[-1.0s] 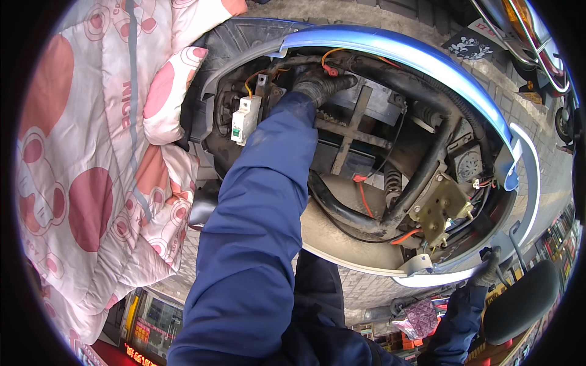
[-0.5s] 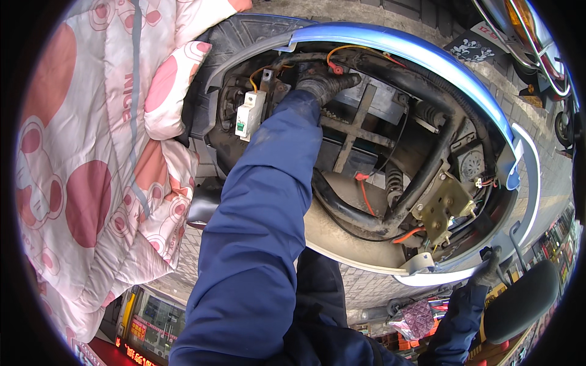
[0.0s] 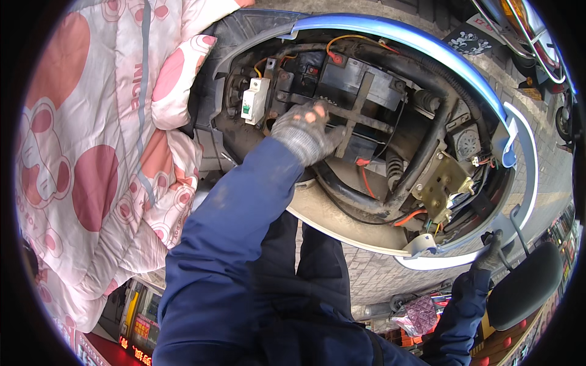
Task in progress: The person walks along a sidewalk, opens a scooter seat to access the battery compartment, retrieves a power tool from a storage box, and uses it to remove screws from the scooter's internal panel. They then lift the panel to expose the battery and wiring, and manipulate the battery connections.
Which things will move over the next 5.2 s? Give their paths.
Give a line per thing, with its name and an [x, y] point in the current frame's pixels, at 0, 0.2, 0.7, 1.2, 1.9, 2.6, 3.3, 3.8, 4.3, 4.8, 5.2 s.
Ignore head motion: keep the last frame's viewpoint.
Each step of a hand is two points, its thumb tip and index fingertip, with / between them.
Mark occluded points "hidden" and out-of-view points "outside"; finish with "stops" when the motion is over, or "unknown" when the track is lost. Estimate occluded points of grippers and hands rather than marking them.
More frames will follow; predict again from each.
left hand: [338, 131]/[319, 106] [321, 149]/[307, 131] [348, 98]/[316, 75] [355, 69]/[335, 62] [349, 68]/[331, 61] [309, 147]/[302, 138] [214, 88]/[212, 87] [213, 89]/[213, 88] [217, 89]/[214, 89] stops

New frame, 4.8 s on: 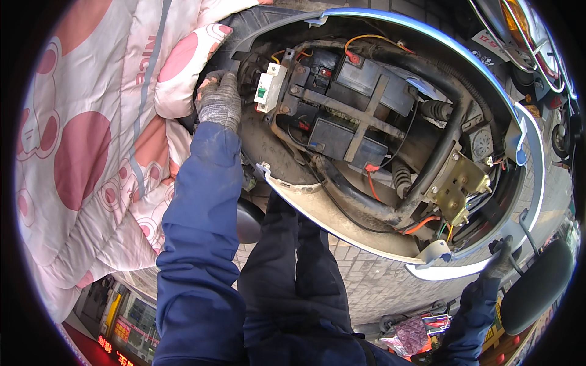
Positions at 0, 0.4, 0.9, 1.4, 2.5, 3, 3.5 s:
left hand: [227, 75]/[225, 79] [228, 76]/[226, 77] [223, 76]/[222, 77] [212, 75]/[210, 71] [206, 72]/[207, 69] [206, 71]/[209, 66] [212, 72]/[214, 69]

